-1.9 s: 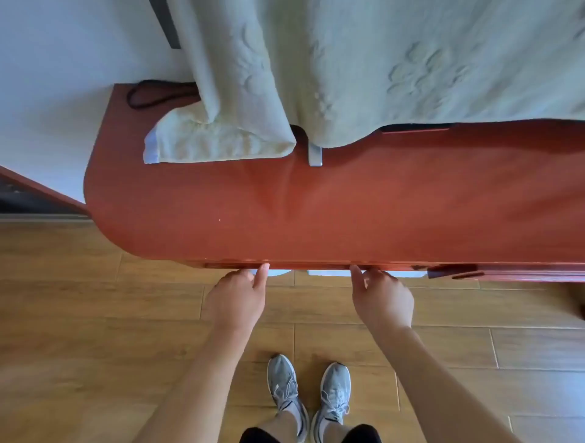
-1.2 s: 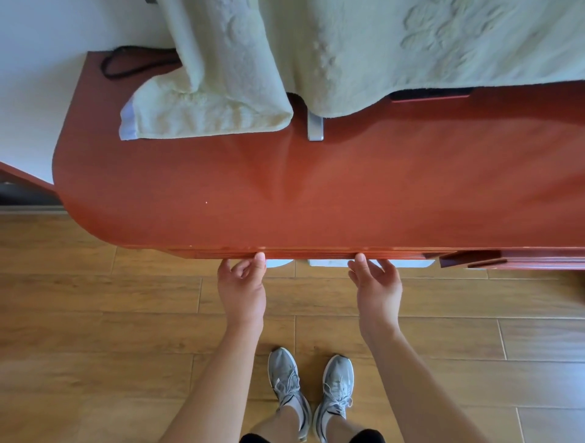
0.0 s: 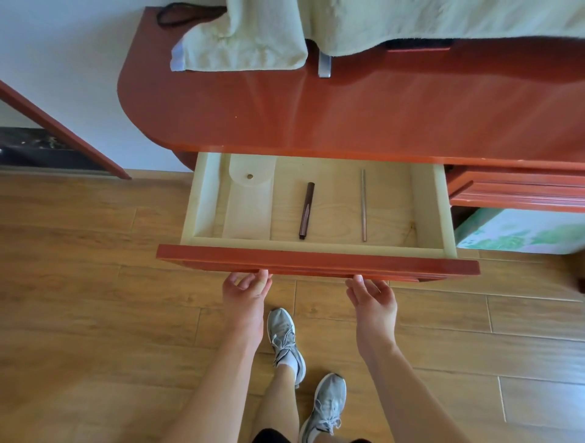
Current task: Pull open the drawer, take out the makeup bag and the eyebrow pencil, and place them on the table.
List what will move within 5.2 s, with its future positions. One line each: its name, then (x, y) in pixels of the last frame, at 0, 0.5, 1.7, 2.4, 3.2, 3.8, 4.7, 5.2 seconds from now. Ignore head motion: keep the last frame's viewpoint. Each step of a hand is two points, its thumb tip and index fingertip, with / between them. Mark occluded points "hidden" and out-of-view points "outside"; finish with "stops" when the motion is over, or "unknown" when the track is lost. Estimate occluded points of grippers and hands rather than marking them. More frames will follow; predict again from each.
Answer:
cream makeup pouch: (250, 195) (250, 195) (250, 195) (257, 197) (246, 187) (259, 115) (278, 97) (279, 96)
left hand: (266, 271)/(249, 268) (265, 283)/(238, 272) (251, 200)/(235, 177) (246, 201)/(239, 179) (235, 187)/(219, 170) (246, 124)/(232, 95) (270, 109)/(256, 87) (268, 106)/(254, 87)
right hand: (353, 276)/(364, 278) (366, 289)/(377, 280) (353, 147)/(361, 123) (353, 156)/(359, 132) (350, 143)/(356, 119) stops

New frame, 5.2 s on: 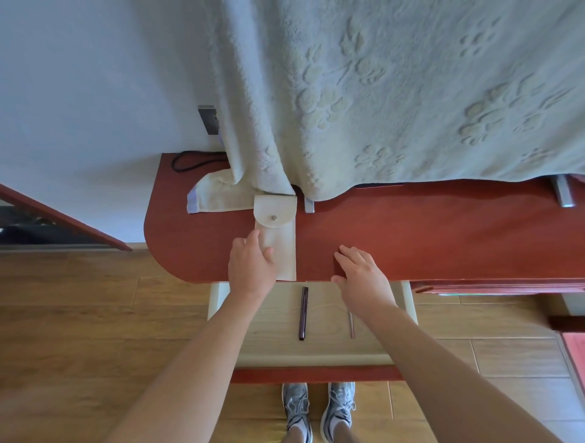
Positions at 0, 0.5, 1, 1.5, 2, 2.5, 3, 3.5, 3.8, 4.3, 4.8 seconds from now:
dark eyebrow pencil: (303, 313) (303, 313) (303, 313) (305, 304) (305, 309) (314, 320) (331, 252) (329, 229) stops
thin pale pink pencil: (351, 319) (351, 319) (351, 319) (350, 304) (352, 305) (368, 312) (374, 250) (362, 225) (361, 226) (360, 226) (365, 230)
left hand: (268, 247)/(256, 229) (270, 243)/(257, 225) (299, 312)/(296, 295) (309, 308)/(304, 289) (304, 313)/(310, 317) (318, 324)/(320, 311) (337, 255)/(325, 234) (336, 229)/(324, 213) (337, 231)/(325, 215) (337, 230)/(324, 214) (340, 249)/(325, 227)
right hand: (335, 273)/(338, 249) (334, 272)/(337, 249) (350, 316)/(355, 310) (345, 308)/(347, 288) (361, 317)/(353, 315) (388, 334)/(380, 335) (381, 266)/(377, 267) (366, 237)/(364, 238) (362, 236)/(362, 236) (358, 236)/(362, 235) (364, 256)/(372, 233)

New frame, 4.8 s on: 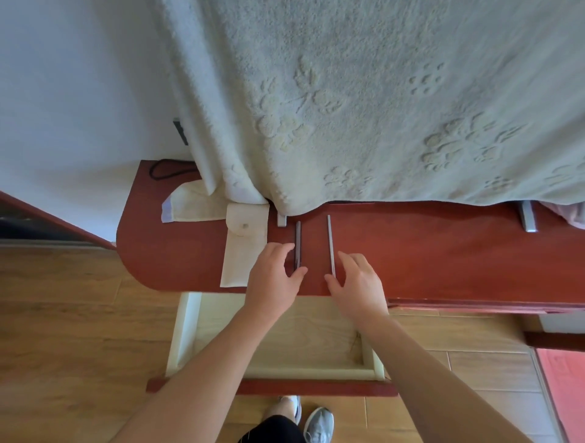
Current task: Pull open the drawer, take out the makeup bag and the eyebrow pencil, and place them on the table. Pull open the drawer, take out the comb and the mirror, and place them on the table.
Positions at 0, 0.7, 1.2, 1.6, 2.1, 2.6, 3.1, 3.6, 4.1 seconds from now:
red-fronted wooden drawer: (276, 383) (277, 383) (277, 364) (280, 321) (279, 309) (277, 298) stops
left hand: (305, 266)/(292, 243) (242, 401)/(239, 375) (237, 381)/(238, 360) (243, 333)/(239, 314) (244, 315)/(214, 271) (239, 298)/(215, 281) (239, 301)/(215, 279) (314, 337)/(287, 308) (438, 349)/(410, 333)
right hand: (329, 273)/(339, 251) (321, 406)/(321, 390) (324, 383)/(320, 375) (325, 341)/(321, 332) (315, 315)/(313, 275) (325, 297)/(315, 280) (323, 303)/(314, 283) (390, 339)/(396, 320) (511, 349)/(511, 338)

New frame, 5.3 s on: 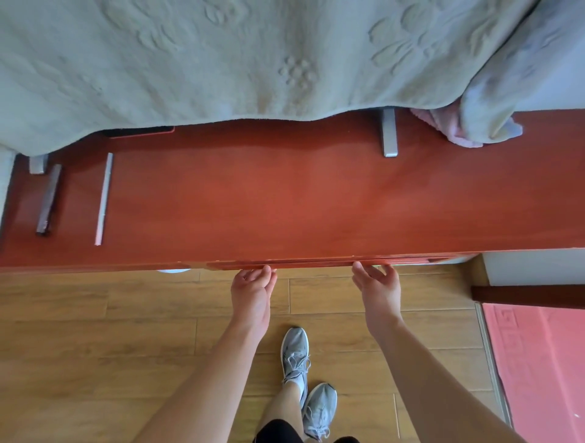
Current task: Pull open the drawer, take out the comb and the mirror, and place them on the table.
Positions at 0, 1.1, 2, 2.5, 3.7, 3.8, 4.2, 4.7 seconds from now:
red-fronted wooden drawer: (329, 263) (342, 366) (345, 404) stops
left hand: (272, 269)/(264, 271) (271, 391)/(264, 387) outside (301, 363)/(272, 328) (304, 309)/(292, 276) (301, 309)/(292, 277) (295, 314)/(287, 280) (296, 317)/(282, 280)
right hand: (350, 262)/(368, 264) (365, 385)/(384, 375) outside (402, 365)/(420, 334) (365, 309)/(365, 272) (366, 310)/(365, 272) (373, 312)/(370, 277) (371, 318)/(367, 280)

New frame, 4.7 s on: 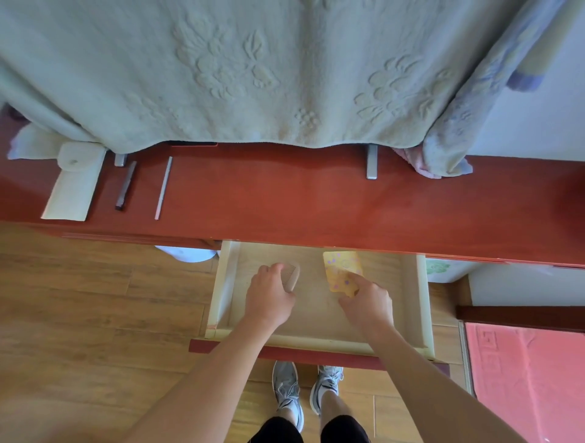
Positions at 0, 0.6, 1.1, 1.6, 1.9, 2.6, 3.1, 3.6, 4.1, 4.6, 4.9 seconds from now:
red-fronted wooden drawer: (318, 354) (318, 354) (318, 354) (318, 354) (318, 354) (318, 354) (318, 354) (316, 352) (315, 347) (317, 297) (319, 280)
cream comb: (289, 280) (272, 273) (276, 228) (293, 198) (297, 193) (296, 194) (294, 199) stops
yellow hand mirror: (343, 274) (324, 279) (332, 223) (342, 190) stops
left hand: (289, 290)/(282, 262) (270, 285)/(262, 253) (278, 238)/(266, 211) (304, 201)/(286, 186) (310, 197)/(291, 182) (307, 200)/(280, 179) (283, 280)/(267, 245) (269, 365)/(264, 328) (258, 363)/(260, 344) (264, 298)/(268, 282) (268, 280)/(270, 264)
right hand: (345, 296)/(346, 270) (332, 308)/(330, 275) (335, 252)/(338, 219) (343, 208)/(346, 185) (340, 203)/(343, 182) (340, 204)/(349, 187) (345, 288)/(356, 261) (344, 372)/(350, 344) (356, 372)/(354, 363) (355, 304)/(352, 296) (355, 285)/(351, 278)

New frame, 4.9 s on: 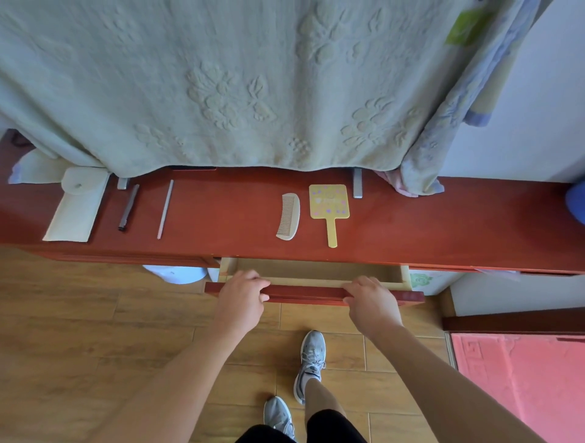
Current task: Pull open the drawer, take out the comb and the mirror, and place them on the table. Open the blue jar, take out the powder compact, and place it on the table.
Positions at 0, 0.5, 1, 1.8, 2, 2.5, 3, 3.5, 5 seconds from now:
red-fronted wooden drawer: (314, 292) (314, 290) (312, 274) (311, 267) stops
left hand: (266, 293)/(267, 278) (271, 290)/(257, 239) (266, 279)/(255, 248) (266, 266)/(256, 251) (272, 269)/(258, 243) (264, 268)/(246, 233) (264, 288)/(251, 235) (407, 324)/(381, 270) outside
right hand: (347, 294)/(343, 289) (344, 293)/(359, 241) (348, 281)/(359, 249) (350, 268)/(358, 254) (340, 265)/(356, 247) (342, 269)/(363, 239) (414, 310)/(419, 271) outside/(578, 336) outside

